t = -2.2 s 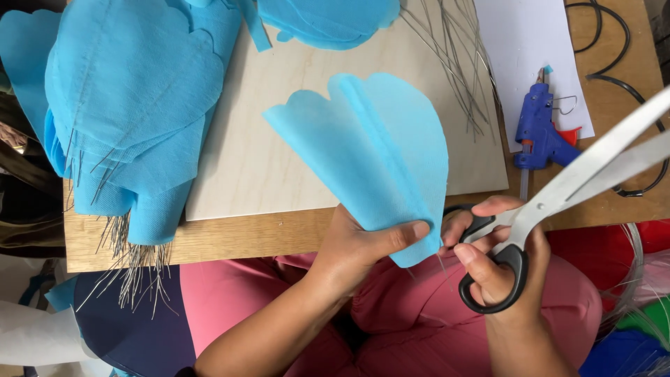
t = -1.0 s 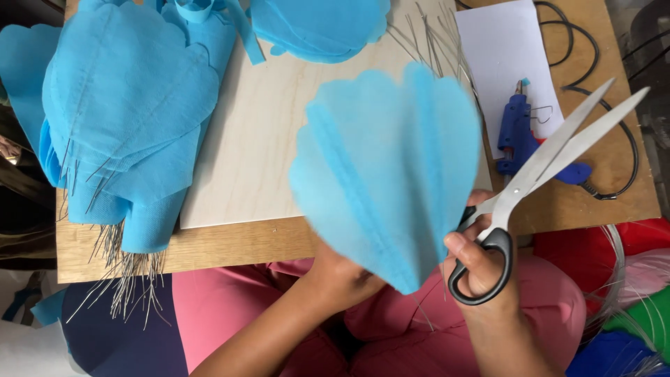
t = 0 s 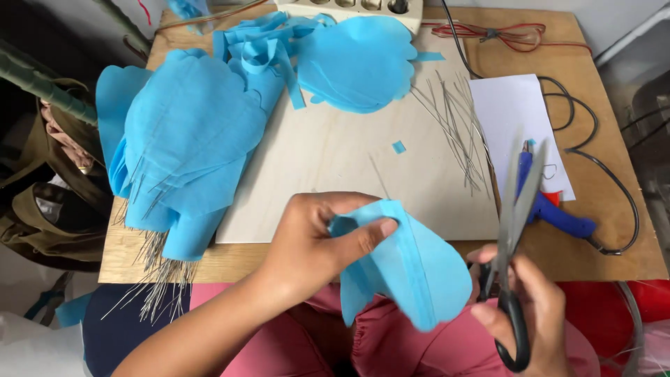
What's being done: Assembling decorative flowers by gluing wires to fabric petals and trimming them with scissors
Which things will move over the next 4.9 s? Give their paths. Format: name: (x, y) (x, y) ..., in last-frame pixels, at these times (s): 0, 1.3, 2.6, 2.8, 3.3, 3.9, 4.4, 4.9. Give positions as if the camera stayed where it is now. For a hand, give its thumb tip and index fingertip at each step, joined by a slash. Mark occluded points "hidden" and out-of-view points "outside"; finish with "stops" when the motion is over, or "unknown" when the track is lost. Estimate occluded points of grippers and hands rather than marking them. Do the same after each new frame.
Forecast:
black-handled scissors: (507, 249) (439, 263) (451, 268) (453, 268) (530, 267) (516, 259) (535, 227) (490, 214)
blue fabric petal with wires: (406, 264) (348, 270) (363, 276) (368, 279) (364, 264) (409, 169) (338, 168) (323, 175)
left hand: (390, 232)/(394, 224) (386, 245)/(398, 221) (399, 243)/(405, 229) (401, 241)/(406, 232) (393, 238)/(398, 224) (412, 297)/(415, 299) (334, 276)/(362, 199) (366, 249)/(345, 179)
right hand: (471, 311)/(474, 258) (466, 279)/(473, 256) (480, 274)/(480, 262) (488, 277)/(480, 262) (495, 281)/(516, 265) (500, 316)/(475, 267) (504, 260)/(525, 231) (488, 256)/(511, 215)

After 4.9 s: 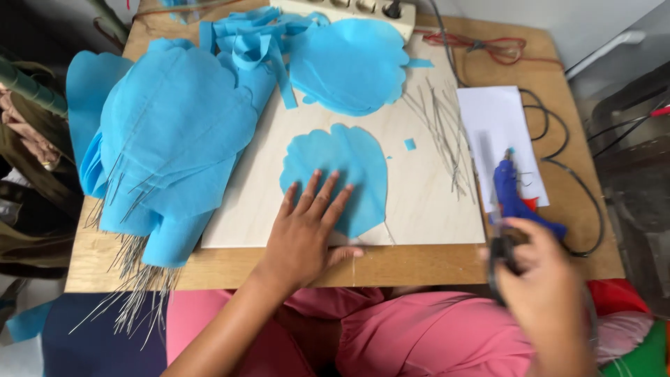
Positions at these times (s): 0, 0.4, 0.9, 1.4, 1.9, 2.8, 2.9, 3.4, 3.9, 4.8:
black-handled scissors: (496, 222) (482, 183) (446, 149) (435, 167) (437, 178) stops
blue fabric petal with wires: (337, 180) (362, 170) (352, 179) (352, 179) (352, 179) (305, 234) (322, 235) (285, 202) (238, 183) (155, 127)
left hand: (367, 253)/(348, 181) (392, 202)/(370, 145) (393, 202)/(362, 141) (370, 213)/(343, 144) (347, 336)/(357, 337) (284, 293)/(297, 281) (243, 288)/(271, 252) (211, 231)/(229, 237) (166, 208)/(189, 201) (174, 169)/(150, 107)
right hand: (486, 262)/(510, 222) (478, 221)/(492, 192) (443, 180)/(457, 160) (426, 207)/(445, 186) (401, 260)/(412, 259) (404, 285)/(404, 279) (412, 275)/(415, 270) (336, 214)/(345, 186) (444, 170)/(432, 172) unknown

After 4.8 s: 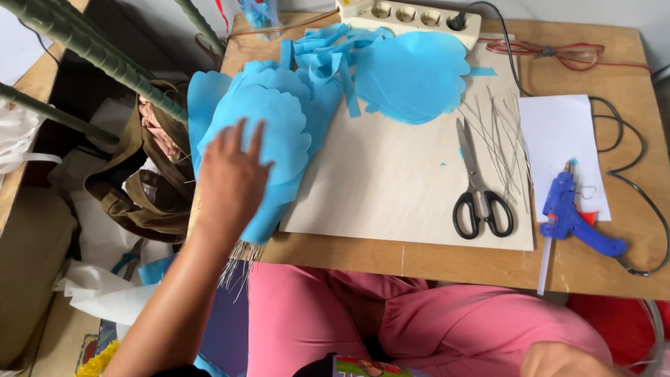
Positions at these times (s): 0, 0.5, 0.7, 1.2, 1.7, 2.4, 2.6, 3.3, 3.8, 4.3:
left hand: (271, 166)/(262, 123) (390, 259)/(402, 216) (408, 307)/(425, 275) (376, 279)/(371, 283) (428, 341)/(442, 304) (345, 280)/(343, 254) (380, 296)/(397, 270) (414, 144)/(429, 126) (417, 102)/(415, 98) (418, 108)/(418, 106)

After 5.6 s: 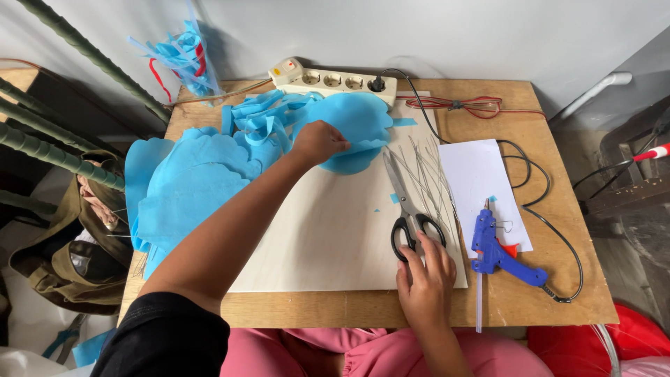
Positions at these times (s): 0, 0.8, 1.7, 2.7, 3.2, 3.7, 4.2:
plain blue fabric petal: (353, 126) (349, 126) (321, 67) (328, 235) stops
left hand: (347, 147)/(342, 143) (357, 150)/(348, 148) (304, 74)/(301, 58) (344, 266)/(329, 229) (337, 197)/(335, 165) (344, 187)/(343, 161) (342, 188)/(338, 164)
right hand: (401, 266)/(402, 249) (401, 265)/(402, 249) (400, 268)/(401, 251) (388, 266)/(389, 256) (390, 184)/(390, 179) (378, 120)/(380, 118) (380, 120)/(384, 114)

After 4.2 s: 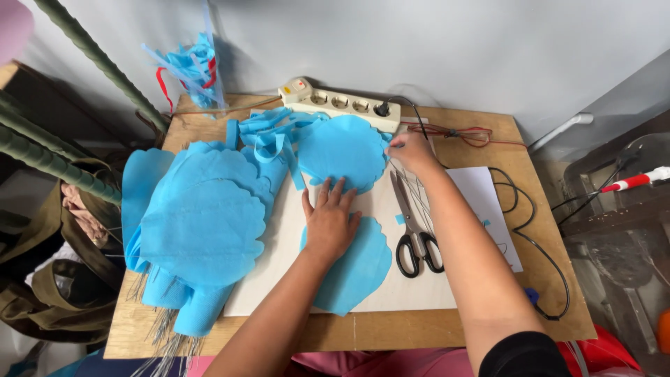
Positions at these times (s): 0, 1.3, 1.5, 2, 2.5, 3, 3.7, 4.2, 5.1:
narrow blue fabric strip: hidden (341, 213) (350, 227) (353, 161) (346, 180) (346, 180) (349, 274) (353, 291) (338, 295)
left hand: (358, 216)/(354, 192) (333, 190)/(358, 194) (334, 197)/(364, 198) (361, 158)/(354, 158) (311, 217)/(306, 191) (332, 289)/(335, 268) (367, 268)/(368, 284) (349, 283)/(361, 279) (342, 262)/(348, 254)
right hand: (389, 149)/(392, 144) (384, 348)/(375, 350) (409, 312)/(414, 332) (390, 363)/(386, 366) outside (355, 182)/(362, 181) (361, 273)/(363, 286) (366, 286)/(362, 276) (334, 322)/(332, 322)

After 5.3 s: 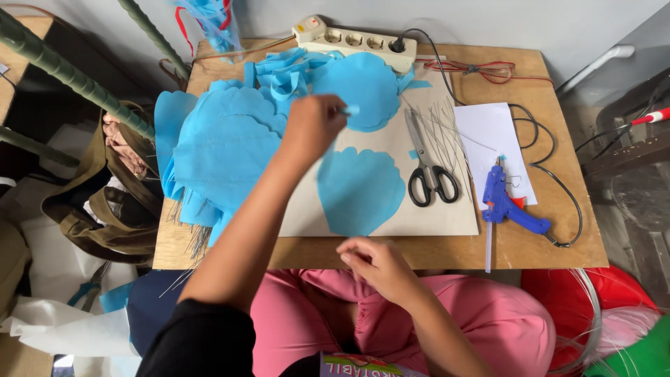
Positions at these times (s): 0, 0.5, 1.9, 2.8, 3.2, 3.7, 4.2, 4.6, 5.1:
thin metal wire: (471, 140) (471, 140) (471, 140) (464, 140) (462, 135) (425, 201) (374, 196) stops
left hand: (341, 121)/(345, 112) (361, 189)/(370, 156) (375, 219)/(360, 177) (356, 205)/(359, 181) (358, 208)/(362, 186) (364, 205)/(369, 190) (381, 218)/(383, 217) (380, 212)/(382, 210) (380, 207)/(381, 203)
right hand: (347, 257)/(342, 253) (419, 259)/(413, 252) (399, 242)/(400, 228) (478, 154)/(479, 152) (470, 139)/(470, 140) (431, 199)/(425, 200) (391, 248)/(392, 253) (392, 238)/(388, 240) (394, 235)/(388, 231)

